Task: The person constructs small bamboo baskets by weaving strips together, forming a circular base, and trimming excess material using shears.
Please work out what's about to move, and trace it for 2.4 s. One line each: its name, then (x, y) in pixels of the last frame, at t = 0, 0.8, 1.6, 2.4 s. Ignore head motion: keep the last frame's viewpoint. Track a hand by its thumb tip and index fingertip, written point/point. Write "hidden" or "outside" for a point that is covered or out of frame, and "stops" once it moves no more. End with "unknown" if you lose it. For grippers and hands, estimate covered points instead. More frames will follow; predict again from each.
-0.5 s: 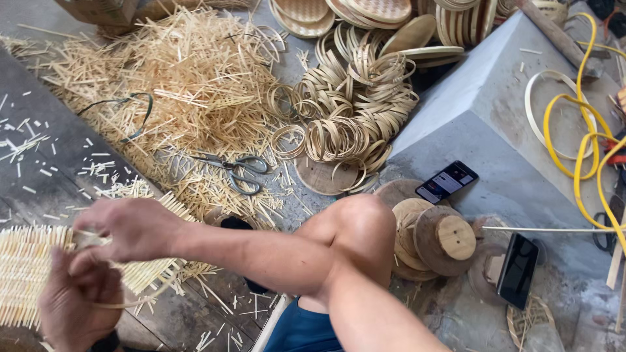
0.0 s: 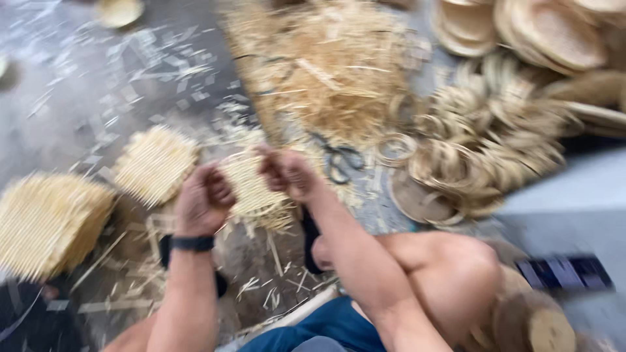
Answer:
left hand: (213, 161)/(204, 179) (213, 169)/(219, 174) (241, 193)/(236, 190) (239, 196)/(224, 197)
right hand: (268, 149)/(262, 160) (271, 170)/(269, 166) (279, 178)/(282, 173) (280, 179)/(294, 163)

